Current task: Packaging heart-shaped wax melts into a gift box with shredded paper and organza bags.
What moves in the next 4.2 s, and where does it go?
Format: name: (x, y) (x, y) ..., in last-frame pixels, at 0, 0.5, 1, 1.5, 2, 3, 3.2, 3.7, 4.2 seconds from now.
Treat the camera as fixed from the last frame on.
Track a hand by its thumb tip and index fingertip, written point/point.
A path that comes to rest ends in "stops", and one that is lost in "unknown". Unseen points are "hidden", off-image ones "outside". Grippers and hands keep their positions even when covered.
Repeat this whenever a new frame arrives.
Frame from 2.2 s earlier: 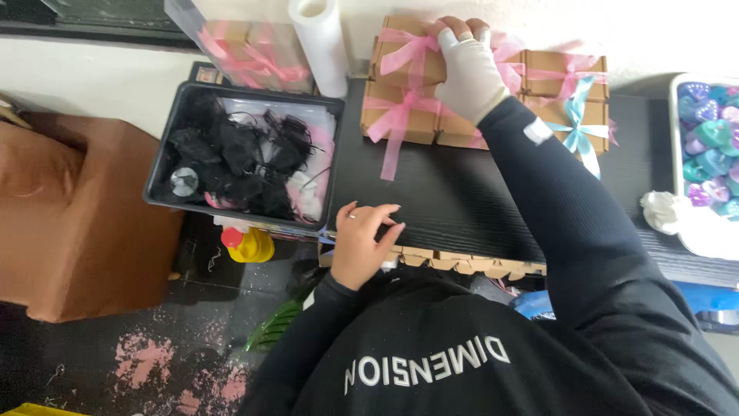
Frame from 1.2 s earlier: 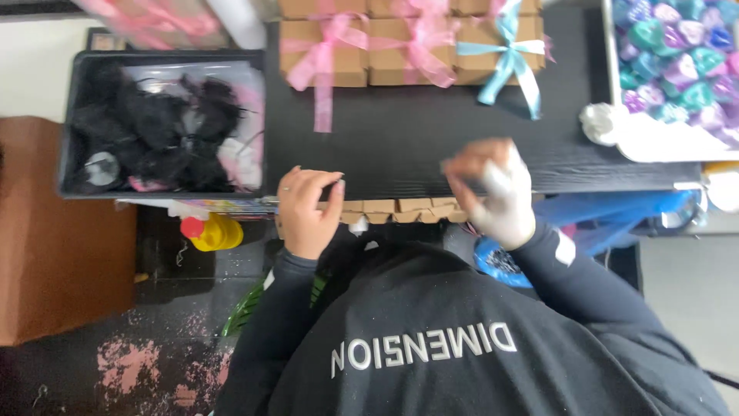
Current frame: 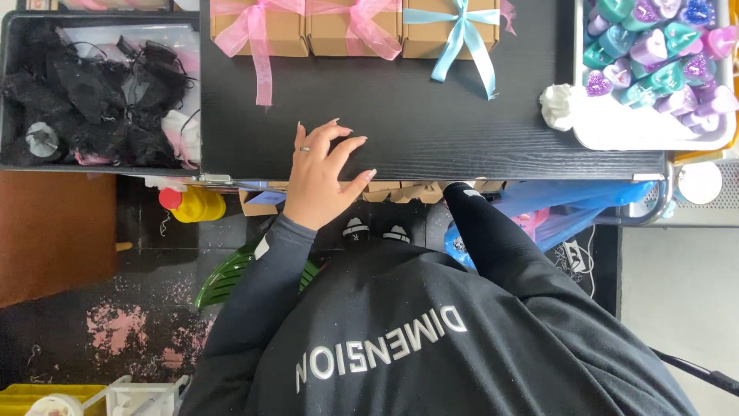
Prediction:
open brown cardboard box: hidden hidden (473, 231) (409, 142) (393, 96) (415, 72) stops
bunch of black and white shredded paper: hidden hidden hidden hidden hidden hidden hidden (434, 201) (457, 194)
blue plastic bag of shredded paper: (537, 214) (537, 214) (537, 214) (537, 214) (537, 214) (537, 214) (514, 205) (517, 197) (507, 206)
left hand: (370, 173)/(361, 142) (369, 173)/(360, 142) (372, 175)/(367, 151) (360, 198)/(357, 157) (358, 84)/(354, 68) (428, 230)/(434, 222) (422, 216)/(423, 204) (414, 199)/(419, 189) (417, 193)/(406, 188)
right hand: (412, 145)/(419, 130) (445, 181)/(454, 163) (513, 267)/(481, 199) (436, 228)/(417, 170) (447, 225)/(432, 182) (434, 203)/(430, 199) (426, 203)/(418, 198) (438, 215)/(436, 202) (480, 187)/(479, 174)

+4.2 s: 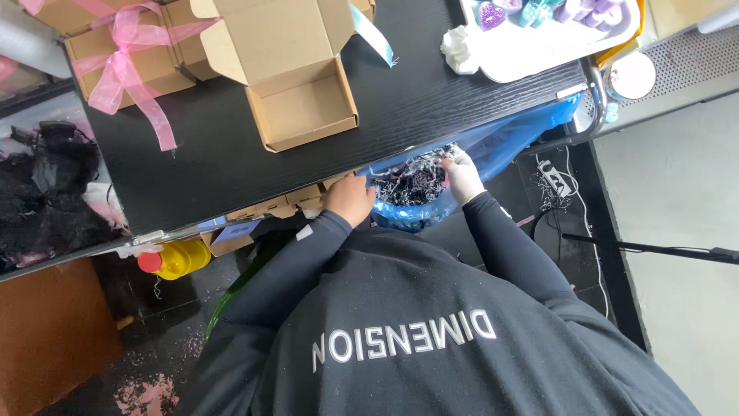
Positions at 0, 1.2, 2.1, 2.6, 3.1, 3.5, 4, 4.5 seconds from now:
bunch of black and white shredded paper: (418, 176) (424, 180) (415, 184) (411, 186) (418, 180) (439, 180) (477, 175) (477, 182)
blue plastic bag of shredded paper: (445, 185) (482, 172) (474, 178) (474, 174) (480, 173) (486, 168) (445, 189) (442, 187)
left hand: (373, 189)/(362, 187) (402, 202)/(387, 183) (407, 199)/(401, 189) (405, 185)/(401, 184) (411, 198)/(404, 176) (407, 198)/(405, 196) (387, 188)/(385, 176) (405, 191)/(404, 180)
right hand: (438, 162)/(433, 149) (441, 178)/(436, 166) (431, 162)/(427, 153) (407, 203)/(410, 178) (428, 167)/(424, 157) (449, 171)/(444, 166) (479, 167)/(472, 162) (471, 184)/(471, 164)

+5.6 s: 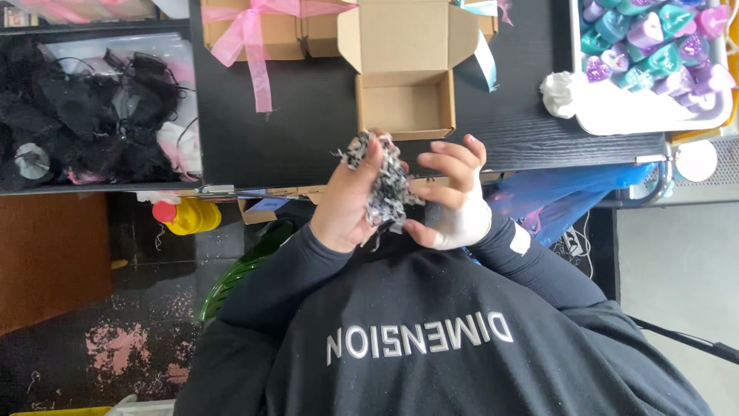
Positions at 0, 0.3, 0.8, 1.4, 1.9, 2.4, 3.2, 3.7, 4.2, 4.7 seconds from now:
bunch of black and white shredded paper: (381, 183) (376, 164) (356, 161) (337, 170) (365, 123) (412, 117) (397, 133) (398, 129) (408, 129) (409, 129)
left hand: (368, 143)/(385, 138) (379, 131)/(408, 132) (326, 128)/(378, 92) (309, 119)/(364, 84) (350, 98)/(364, 111) (433, 159)/(447, 88) (394, 176)/(378, 157) (393, 186)/(384, 163) (397, 175)/(387, 149) (397, 178)/(385, 150)
right hand: (399, 219)/(410, 187) (364, 227)/(369, 207) (374, 184)/(360, 159) (352, 204)/(340, 156) (391, 183)/(407, 117) (420, 167)/(431, 151) (411, 195)/(431, 150) (398, 207)/(405, 152) (423, 188)/(432, 149) (417, 177)/(431, 125)

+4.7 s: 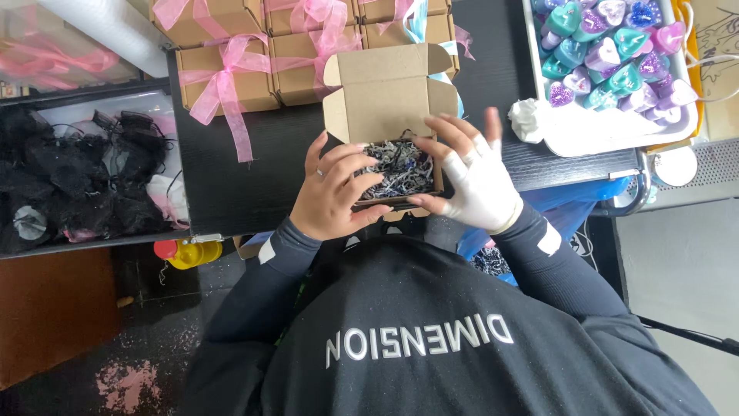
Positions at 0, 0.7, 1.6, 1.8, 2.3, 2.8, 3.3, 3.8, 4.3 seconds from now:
bunch of black and white shredded paper: (395, 169) (391, 172) (397, 165) (414, 140) stops
white wiping cloth: (528, 120) (528, 120) (528, 120) (528, 120) (516, 141) (452, 203) (452, 209) (449, 211) (440, 202)
left hand: (390, 206)/(377, 180) (399, 211)/(382, 184) (397, 203)/(397, 187) (390, 186)/(388, 173) (386, 182)/(376, 162) (423, 216)/(427, 171) (412, 193)/(419, 169) (410, 194)/(406, 145) (422, 202)/(421, 160)
right hand: (409, 205)/(420, 154) (401, 209)/(399, 159) (414, 217)/(408, 180) (450, 184)/(456, 159) (510, 155)/(522, 145) (447, 214)/(447, 190) (442, 215)/(433, 177) (458, 195)/(444, 168) (460, 193)/(439, 160)

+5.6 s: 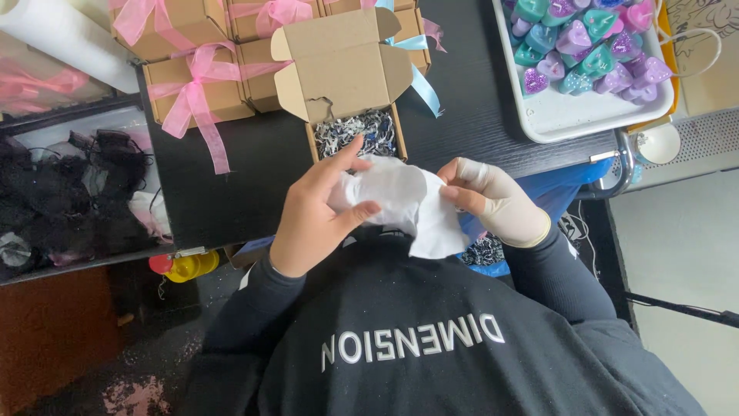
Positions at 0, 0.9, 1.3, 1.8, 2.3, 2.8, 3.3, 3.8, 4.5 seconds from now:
white wiping cloth: (404, 203) (391, 202) (407, 194) (416, 195) (404, 213) (429, 192) (417, 211) (426, 234) (459, 170)
left hand: (377, 202)/(361, 141) (334, 129)/(372, 124) (354, 165)/(337, 117) (396, 194)/(395, 155) (368, 211)/(390, 219) (393, 210)/(361, 132) (389, 211)/(376, 154) (371, 228)/(400, 233) (421, 220)/(437, 209)
right hand: (447, 190)/(442, 191) (421, 213)/(422, 206) (439, 208)/(429, 201) (443, 172)/(428, 163) (452, 198)/(447, 212) (471, 200)/(451, 172) (441, 210)/(430, 186) (470, 225)/(448, 202) (467, 185)/(465, 172)

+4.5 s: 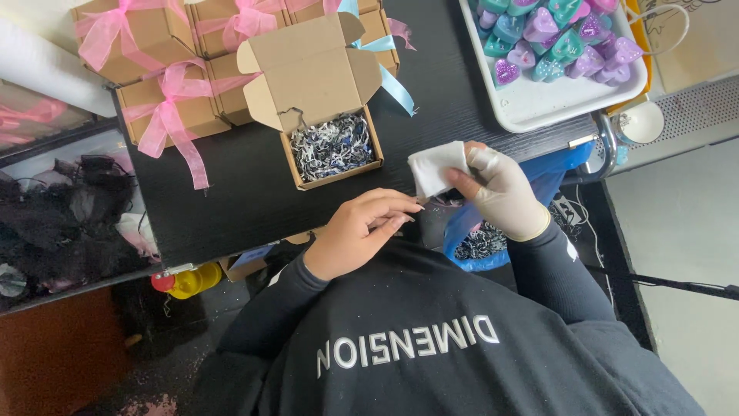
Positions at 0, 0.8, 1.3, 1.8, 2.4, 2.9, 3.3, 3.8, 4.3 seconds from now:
white wiping cloth: (438, 168) (470, 124) (482, 122) (482, 122) (482, 122) (473, 119) (444, 142) (380, 210) (375, 196)
purple heart-shaped wax melt: hidden hidden hidden hidden (391, 183) (359, 211) (360, 219) (382, 228) (371, 213)
left hand: (403, 222)/(417, 209) (391, 223)/(400, 213) (393, 222)/(401, 215) (388, 225)/(397, 215) (374, 197)/(382, 164) (339, 219)/(350, 184) (336, 222)/(359, 205) (358, 221)/(356, 184) (351, 217)/(347, 166)
right hand: (447, 182)/(443, 169) (440, 153)/(470, 117) (523, 83)/(557, 60) (528, 38)/(571, 32) (387, 200)/(410, 176) (449, 143)/(466, 105) (449, 131)/(440, 128) (383, 225)/(362, 206) (380, 222)/(372, 196)

